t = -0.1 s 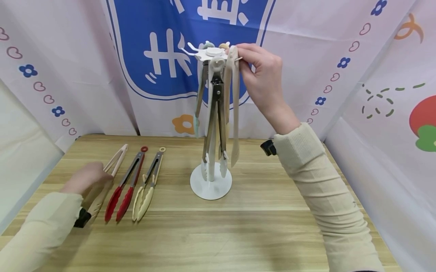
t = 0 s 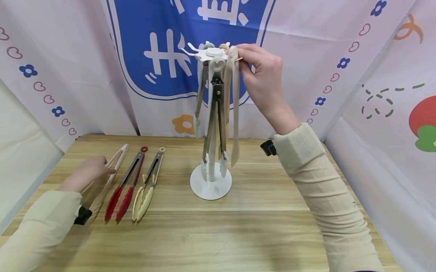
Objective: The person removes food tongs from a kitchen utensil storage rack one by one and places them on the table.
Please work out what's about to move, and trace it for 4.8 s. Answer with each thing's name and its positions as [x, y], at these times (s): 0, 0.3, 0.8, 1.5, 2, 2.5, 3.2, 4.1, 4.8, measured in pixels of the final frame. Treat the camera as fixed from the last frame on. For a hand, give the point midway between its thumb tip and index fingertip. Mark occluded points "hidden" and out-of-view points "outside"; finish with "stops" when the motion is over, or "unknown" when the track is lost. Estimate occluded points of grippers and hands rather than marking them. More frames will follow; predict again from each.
left hand: [107, 171] [118, 156] [133, 138] [149, 111] [153, 83] [165, 62] [188, 51] [196, 58] [196, 58]
right hand: [229, 54] [229, 54] [229, 53] [228, 54] [229, 54] [229, 54] [228, 54] [227, 54] [237, 71]

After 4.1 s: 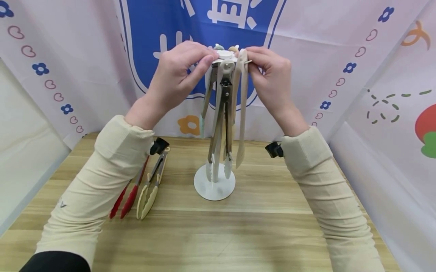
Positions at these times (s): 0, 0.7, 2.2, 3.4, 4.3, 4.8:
beige plastic tongs: [242, 109] [242, 109] [242, 109] [247, 108] [256, 106] [264, 103]
right hand: [238, 56] [247, 74] [232, 120] [239, 119] [248, 118] [255, 115]

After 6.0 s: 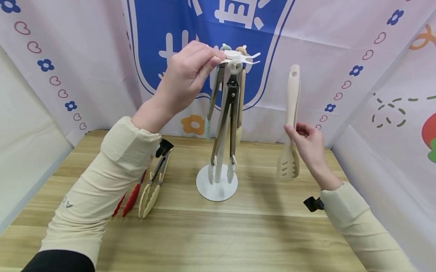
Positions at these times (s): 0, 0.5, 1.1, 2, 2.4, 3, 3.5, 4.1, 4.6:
beige plastic tongs: [291, 124] [291, 136] [290, 153] [286, 172] [283, 179] [279, 182] [279, 184] stops
right hand: [281, 125] [282, 135] [279, 148] [276, 167] [273, 173] [270, 178] [270, 180] [271, 178] [269, 162]

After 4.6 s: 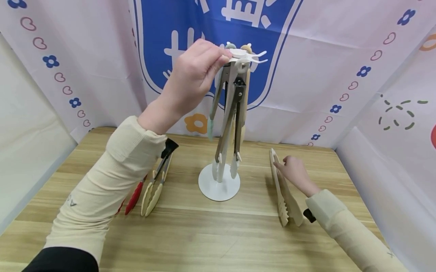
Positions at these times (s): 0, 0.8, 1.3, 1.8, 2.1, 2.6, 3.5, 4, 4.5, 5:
steel tongs with white tips: [232, 123] [232, 123] [232, 123] [232, 123] [232, 123] [240, 124] [245, 124] [247, 124] [251, 123] [258, 120]
left hand: [222, 61] [235, 65] [240, 65] [242, 60] [244, 64] [239, 66] stops
right hand: [273, 163] [271, 137] [268, 121] [253, 122] [243, 127] [230, 136] [231, 139] [234, 138] [236, 137] [240, 137]

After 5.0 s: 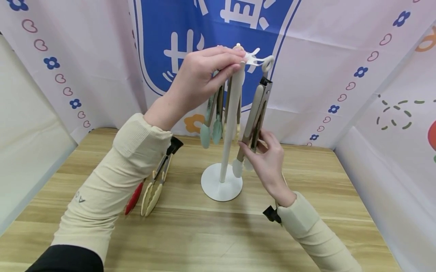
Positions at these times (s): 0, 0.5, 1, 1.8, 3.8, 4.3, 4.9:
steel tongs with white tips: [255, 118] [265, 119] [277, 123] [294, 129] [313, 171] [313, 180] [310, 186]
right hand: [239, 137] [250, 137] [264, 140] [283, 142] [303, 175] [302, 180] [299, 186]

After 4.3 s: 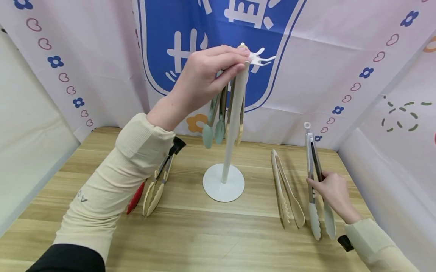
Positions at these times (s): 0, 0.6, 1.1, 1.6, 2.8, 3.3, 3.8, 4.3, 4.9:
steel tongs with white tips: [317, 181] [313, 188] [309, 196] [309, 198] stops
right hand: [305, 182] [302, 187] [299, 192] [296, 194] [279, 165] [267, 144] [264, 127] [261, 115] [257, 111]

